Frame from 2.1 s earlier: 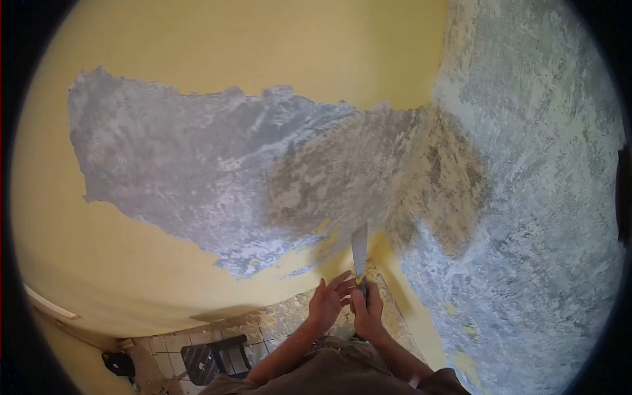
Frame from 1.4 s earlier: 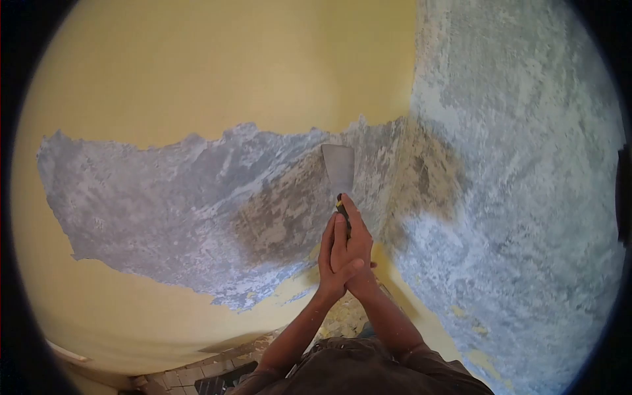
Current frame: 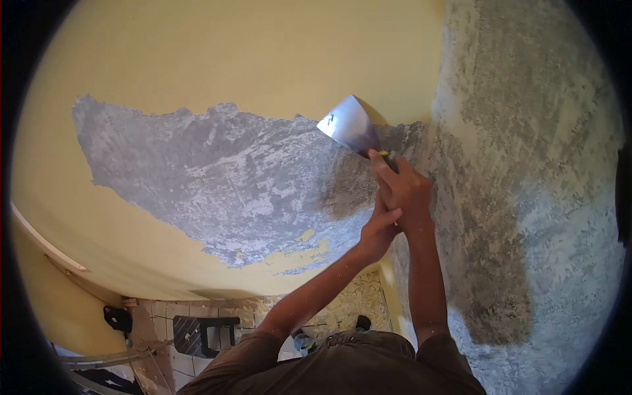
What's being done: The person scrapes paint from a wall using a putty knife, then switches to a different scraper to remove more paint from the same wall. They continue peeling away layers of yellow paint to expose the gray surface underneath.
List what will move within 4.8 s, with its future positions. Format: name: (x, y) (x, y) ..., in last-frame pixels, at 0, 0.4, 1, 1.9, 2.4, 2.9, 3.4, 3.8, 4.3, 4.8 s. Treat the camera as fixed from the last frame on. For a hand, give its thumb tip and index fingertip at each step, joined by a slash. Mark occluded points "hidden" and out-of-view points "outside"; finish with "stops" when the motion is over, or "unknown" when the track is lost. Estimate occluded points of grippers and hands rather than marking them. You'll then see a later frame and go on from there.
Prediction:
metal putty knife with black and yellow handle: (368, 144) (351, 176) (339, 173) (350, 135) (308, 167) (297, 174) (298, 169) (290, 174) (287, 172) (272, 164)
left hand: (395, 210)/(395, 183) (326, 301)/(325, 302) (304, 289)/(300, 288) (282, 285)/(281, 283) (277, 282)/(278, 280) stops
right hand: (381, 175)/(375, 154) (345, 203)/(350, 183) (334, 196)/(339, 181) (331, 152)/(350, 129) (296, 187)/(305, 163) (288, 193)/(295, 165) (289, 189)/(297, 163) (282, 188)/(290, 162) (276, 191)/(284, 165) (264, 184)/(271, 153)

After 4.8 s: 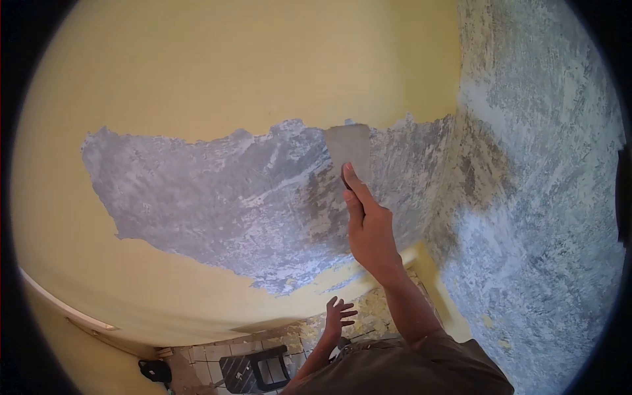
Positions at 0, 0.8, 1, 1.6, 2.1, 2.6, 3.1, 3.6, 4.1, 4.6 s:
metal putty knife with black and yellow handle: (352, 175) (314, 179) (298, 188) (264, 196) (278, 183) (291, 182) (278, 180) (251, 185) (359, 257) (373, 275)
left hand: (340, 300)/(336, 297) (327, 303)/(325, 301) (323, 300)/(323, 296) (308, 303)/(308, 300) (304, 308)/(304, 302) (304, 313)/(304, 305) (305, 314)/(305, 307) (305, 312)/(303, 305) (341, 313)/(339, 302) (375, 293)/(387, 284)
right hand: (347, 195)/(348, 164) (310, 204)/(311, 170) (299, 207)/(296, 175) (252, 209)/(264, 174) (260, 191)/(282, 163) (278, 188)/(298, 162) (258, 191)/(282, 162) (235, 189)/(256, 160) (348, 268)/(354, 258) (380, 291)/(377, 285)

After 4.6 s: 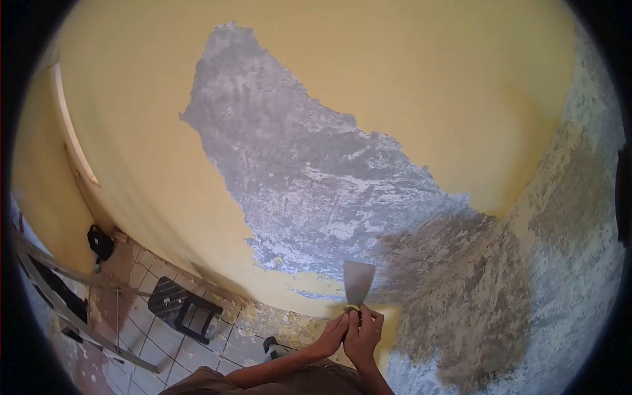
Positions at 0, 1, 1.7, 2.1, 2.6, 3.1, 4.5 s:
metal putty knife with black and yellow handle: (355, 298) (363, 168) (368, 187) (368, 188) (370, 177) (355, 178) (342, 160)
left hand: (346, 314)/(359, 314) (354, 192)/(356, 200) (358, 210)/(364, 207) (356, 206)/(368, 208) (361, 197)/(374, 207) (346, 197)/(360, 203) (335, 181)/(353, 195)
right hand: (353, 314)/(353, 308) (364, 184)/(359, 178) (368, 196)/(353, 212) (373, 194)/(357, 211) (373, 184)/(357, 201) (361, 187)/(348, 207) (346, 175)/(340, 203)

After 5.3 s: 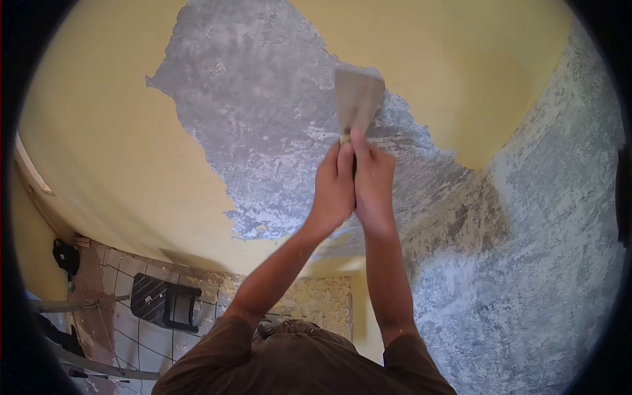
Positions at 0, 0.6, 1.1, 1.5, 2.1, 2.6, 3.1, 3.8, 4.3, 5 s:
metal putty knife with black and yellow handle: (354, 122) (341, 118) (338, 118) (319, 121) (325, 128) (350, 106) (345, 129) (357, 122) (358, 144) (399, 177)
left hand: (348, 143)/(358, 146) (335, 135)/(348, 146) (327, 138)/(341, 154) (311, 137)/(322, 148) (314, 143)/(321, 156) (339, 123)/(347, 137) (334, 140)/(344, 155) (344, 139)/(354, 154) (352, 154)/(359, 165) (396, 187)/(397, 194)
right hand: (358, 124)/(348, 151) (343, 160)/(342, 141) (337, 156)/(329, 145) (318, 156)/(312, 145) (319, 160)/(317, 150) (343, 141)/(337, 131) (341, 159)/(337, 148) (353, 156)/(349, 146) (357, 170)/(355, 160) (399, 199)/(390, 191)

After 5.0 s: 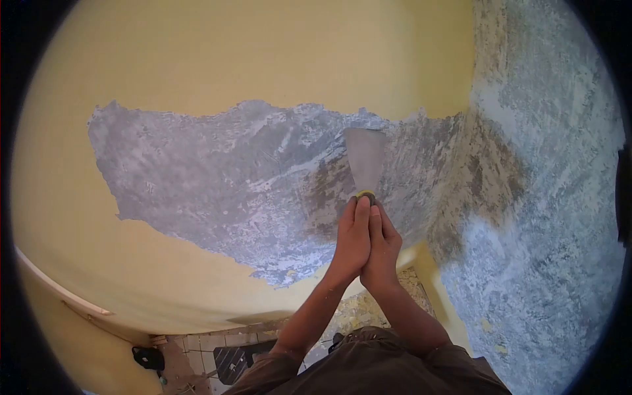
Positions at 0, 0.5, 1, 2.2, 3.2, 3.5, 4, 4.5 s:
metal putty knife with black and yellow handle: (365, 180) (378, 165) (379, 175) (383, 171) (402, 175) (402, 171) (393, 169) (392, 167)
left hand: (364, 195)/(374, 199) (379, 182)/(390, 186) (378, 184)/(387, 188) (386, 184)/(390, 189) (403, 187)/(410, 197) (402, 184)/(409, 194) (392, 185)/(400, 195) (392, 185)/(397, 196)
right hand: (374, 207)/(367, 197) (392, 190)/(378, 183) (393, 192)/(383, 186) (393, 195)/(379, 190) (415, 195)/(397, 191) (413, 194)/(396, 188) (406, 192)/(386, 188) (403, 189)/(385, 185)

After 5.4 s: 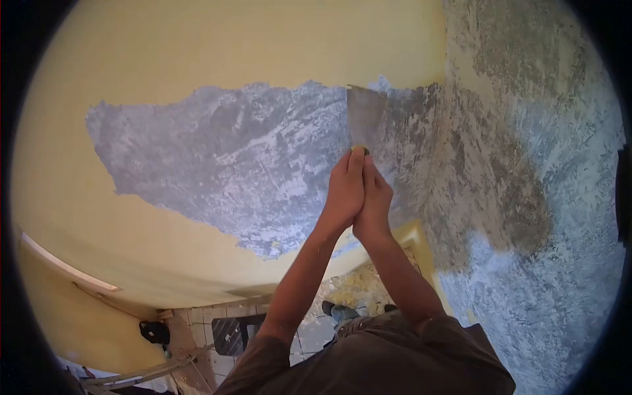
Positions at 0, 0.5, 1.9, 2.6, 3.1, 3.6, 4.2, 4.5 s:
metal putty knife with black and yellow handle: (361, 137) (366, 140) (368, 145) (372, 130) (370, 136) (386, 100) (392, 127) (391, 127)
left hand: (360, 150)/(373, 163) (362, 155)/(372, 165) (365, 156)/(373, 165) (368, 142)/(373, 155) (368, 146)/(369, 157) (382, 113)/(387, 129) (388, 140)/(397, 150) (391, 147)/(400, 153)
right hand: (371, 160)/(353, 160) (375, 166)/(360, 163) (378, 164)/(360, 162) (378, 154)/(356, 155) (376, 156)/(357, 158) (393, 126)/(366, 130) (401, 149)/(382, 153) (404, 151)/(387, 156)

